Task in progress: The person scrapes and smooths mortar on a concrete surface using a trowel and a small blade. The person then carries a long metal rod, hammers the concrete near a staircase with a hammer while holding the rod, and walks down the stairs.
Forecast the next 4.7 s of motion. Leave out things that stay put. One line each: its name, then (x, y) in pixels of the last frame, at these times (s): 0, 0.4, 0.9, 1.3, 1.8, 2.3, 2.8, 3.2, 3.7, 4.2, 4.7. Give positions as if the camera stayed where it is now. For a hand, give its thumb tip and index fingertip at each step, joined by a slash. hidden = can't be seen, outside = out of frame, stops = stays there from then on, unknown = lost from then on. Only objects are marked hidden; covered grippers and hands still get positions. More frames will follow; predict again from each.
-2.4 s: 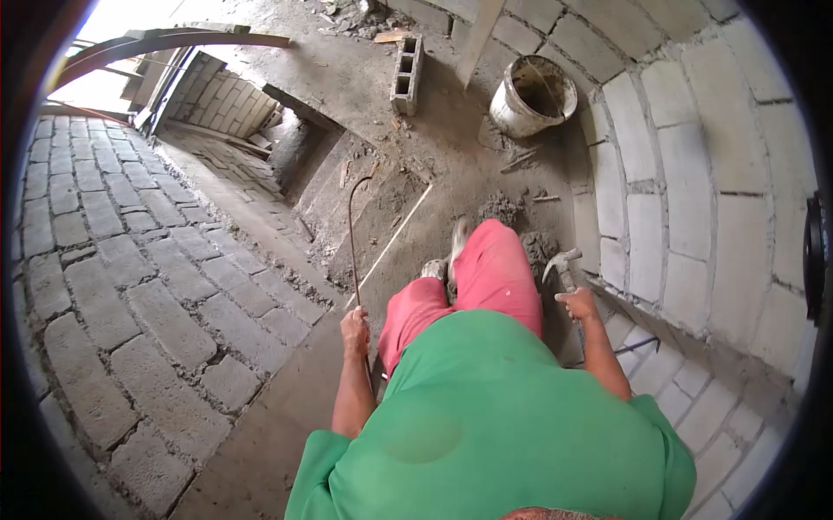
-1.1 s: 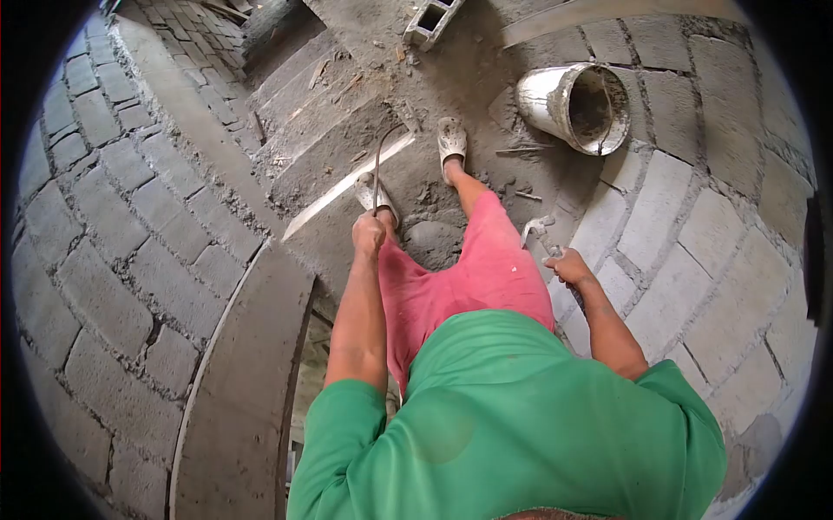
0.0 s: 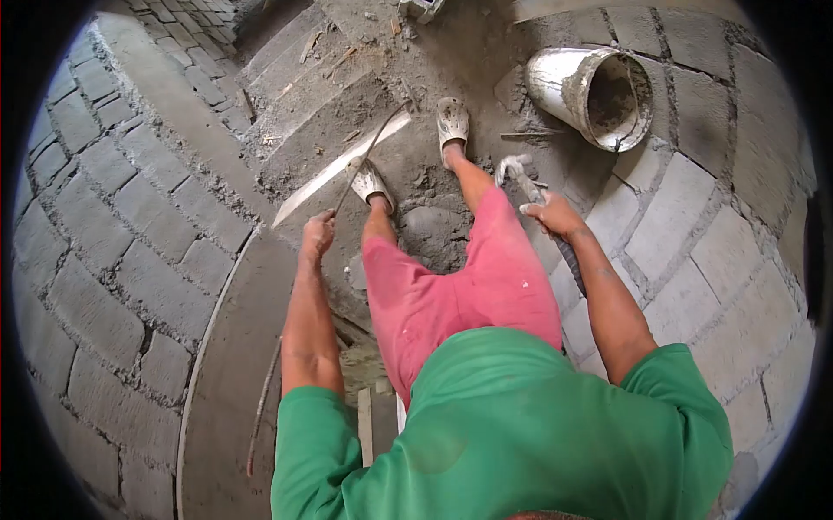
long bent metal rebar rod: (338, 207) (337, 204) (334, 191) (343, 182) (334, 186) (337, 181) (343, 183) (351, 195) (361, 216) (363, 211) (359, 200)
claw hammer with wrapped handle: (532, 192) (478, 155) (431, 92) (403, 81) (403, 88) (411, 88) (415, 90) (419, 88) (419, 89) (406, 88) (411, 90)
left hand: (333, 218)/(335, 210) (331, 220)/(332, 220) (323, 216)/(323, 211) (326, 218)/(325, 214) (320, 216)/(321, 214) (319, 216)/(319, 210) (328, 219)/(327, 215) (341, 227)/(340, 225) (357, 236)/(357, 231) (355, 237)/(354, 233) (352, 231)/(350, 229)
right hand: (524, 208)/(533, 204) (483, 172)/(486, 187) (431, 115)/(439, 124) (404, 103)/(417, 106) (406, 110)/(421, 113) (415, 106)/(428, 108) (422, 109)/(435, 108) (429, 105)/(441, 106) (426, 108)/(439, 110) (413, 106)/(422, 110) (416, 110)/(426, 110)

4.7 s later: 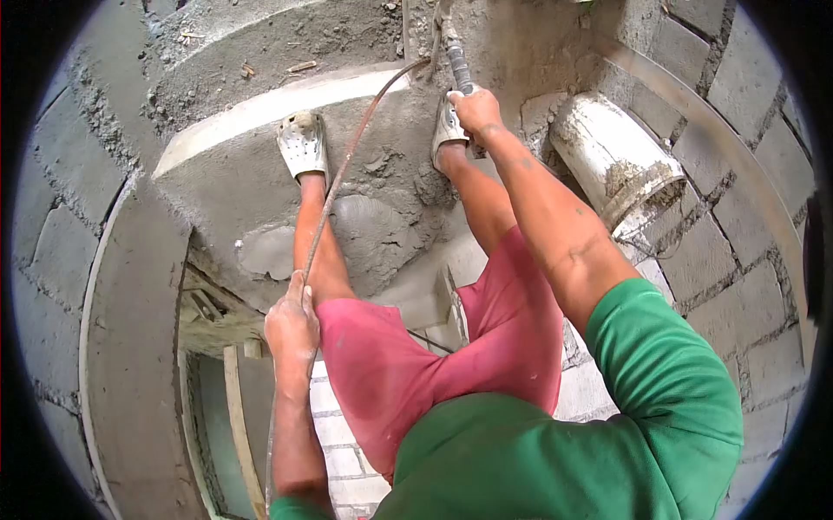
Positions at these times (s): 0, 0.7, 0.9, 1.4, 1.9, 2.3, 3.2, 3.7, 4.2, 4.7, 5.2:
long bent metal rebar rod: (320, 226) (309, 232) (307, 231) (290, 216) (323, 240) (301, 177) (299, 184) (304, 179) (303, 191) (293, 188) (294, 190)
claw hammer with wrapped handle: (458, 62) (491, 6) (486, 8) (464, 62) (454, 63) (458, 65) (498, 85) (502, 87) (499, 94) (500, 103) (514, 104)
left hand: (304, 289)/(296, 275) (297, 283)/(290, 269) (294, 281)/(289, 265) (269, 261)/(267, 248) (313, 292)/(306, 279) (279, 216)/(278, 203) (279, 215)/(274, 211) (287, 212)/(282, 214) (283, 228)/(276, 230) stops
right hand: (450, 96)/(459, 99) (500, 29)/(521, 34) (493, 35)/(516, 43) (461, 88)/(471, 103) (447, 96)/(460, 100) (452, 95)/(467, 99) (497, 122)/(509, 131) (501, 121)/(509, 140) (492, 123)/(499, 143) (499, 138)/(505, 156) (512, 134)/(514, 156)

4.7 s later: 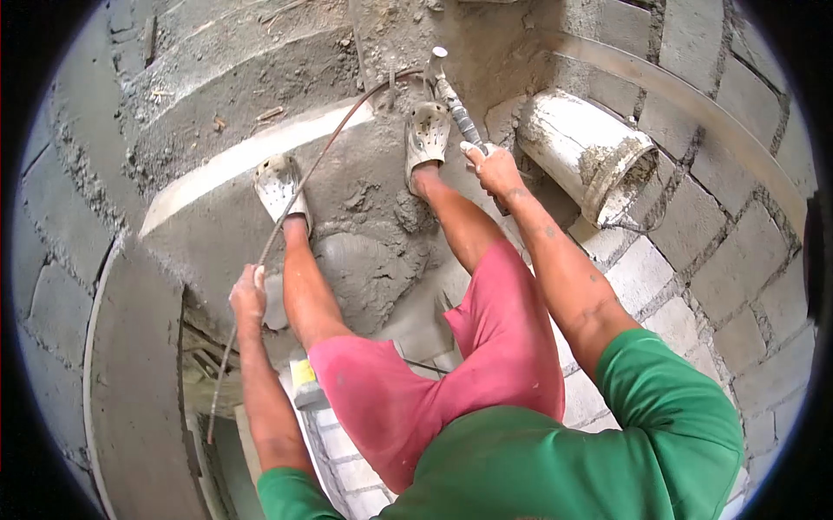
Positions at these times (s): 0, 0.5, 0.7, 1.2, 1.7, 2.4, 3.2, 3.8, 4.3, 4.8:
long bent metal rebar rod: (276, 230) (277, 231) (300, 243) (278, 237) (264, 234) (267, 234) (250, 222) (277, 224) (286, 223) (275, 248)
claw hammer with wrapped handle: (459, 113) (474, 112) (472, 121) (431, 181) (376, 202) (381, 182) (375, 152) (399, 157) (469, 141) (462, 167)
left hand: (263, 269)/(259, 269) (264, 269)/(261, 270) (285, 281)/(282, 279) (264, 272)/(263, 273) (249, 269)/(247, 271) (254, 268)/(251, 270) (237, 266)/(234, 264) (260, 262)/(262, 267) (271, 264)/(273, 265) (265, 303)/(257, 293)
right hand: (465, 146)/(475, 164) (477, 141)/(484, 162) (475, 150)/(484, 172) (423, 199)/(423, 211) (362, 218)/(368, 225) (370, 209)/(379, 216) (361, 183)/(369, 189) (392, 191)/(400, 196) (466, 180)/(475, 186) (461, 201)/(466, 208)

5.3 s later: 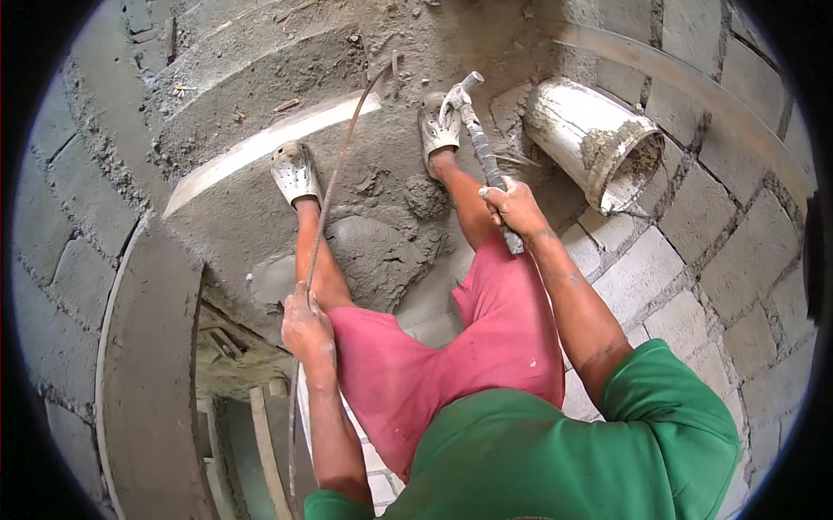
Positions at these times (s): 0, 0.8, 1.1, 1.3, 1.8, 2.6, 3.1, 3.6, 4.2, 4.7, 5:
long bent metal rebar rod: (319, 234) (302, 245) (293, 246) (295, 250) (289, 246) (289, 229) (284, 224) (286, 233) (292, 219) (292, 203) (288, 195)
claw hammer with wrapped handle: (483, 149) (423, 34) (389, 25) (394, 73) (393, 61) (405, 61) (455, 92) (431, 59) (399, 21) (384, 25) (382, 28)
left hand: (309, 294)/(299, 283) (294, 291)/(285, 285) (285, 288)/(276, 281) (283, 288)/(275, 281) (278, 286)/(270, 278) (273, 257)/(270, 265) (266, 249)/(262, 261) (259, 247)/(264, 260) (258, 235)/(263, 244) (254, 215)/(256, 221) (251, 207)/(253, 214)
right hand: (485, 190)/(491, 197) (428, 37)/(434, 33) (409, 39)/(412, 40) (422, 74)/(422, 71) (420, 52)/(424, 52) (443, 83)/(446, 80) (481, 145)/(492, 142) (466, 127)/(483, 126) (436, 74)/(456, 70) (419, 69)/(434, 63) (413, 75)/(430, 71)

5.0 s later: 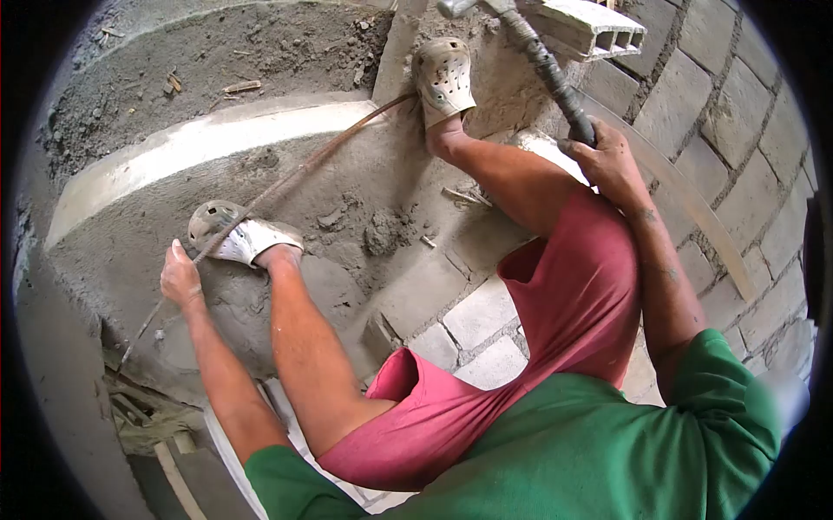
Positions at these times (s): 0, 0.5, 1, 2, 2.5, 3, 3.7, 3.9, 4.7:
long bent metal rebar rod: (232, 225) (275, 293) (258, 293) (265, 239) (298, 325) outside hidden hidden hidden
claw hammer with wrapped handle: (544, 65) (587, 123) (570, 125) (560, 48) (610, 122) (686, 230) (785, 276) hidden hidden
left hand: (178, 241)/(175, 250) (247, 347)/(236, 353) (235, 342)/(224, 354) (204, 272)/(204, 279) (276, 404)/(265, 401) outside outside unknown
right hand: (566, 143)/(582, 147) (590, 193)/(598, 188) (577, 194)/(583, 191) (572, 120)/(585, 125) (625, 202)/(630, 193) (671, 284)/(670, 273) (744, 357)/(730, 340) (803, 314)/(781, 300) unknown

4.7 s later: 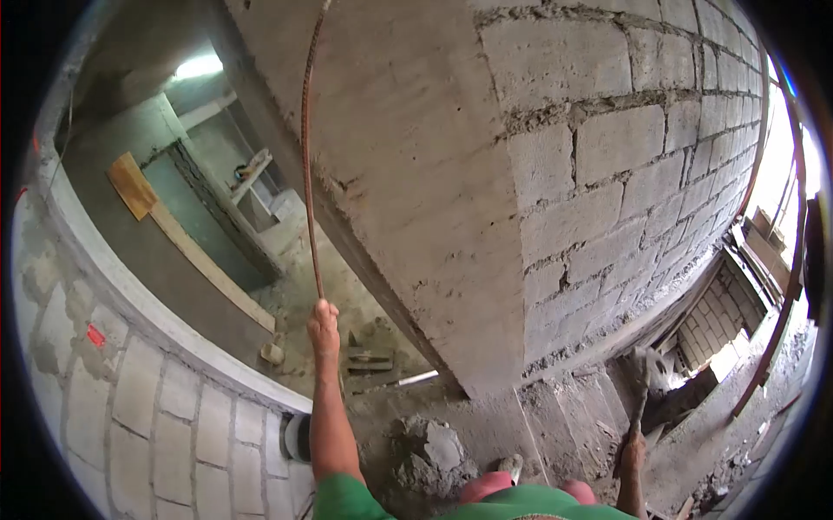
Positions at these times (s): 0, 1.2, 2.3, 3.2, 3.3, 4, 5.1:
long bent metal rebar rod: (312, 240) (305, 205) (332, 169) (333, 165) (341, 190) (332, 165) (308, 149)
claw hammer with wrapped handle: (639, 409) (634, 272) hidden (485, 1) (402, 13) outside hidden
left hand: (321, 301)/(331, 314) (298, 253)/(308, 264) (319, 253)/(322, 263) (323, 253)/(325, 263) (325, 255)/(327, 266) (312, 238)/(314, 252) (301, 234)/(305, 241)
right hand: (638, 427)/(627, 440) (621, 334)/(617, 350) unknown

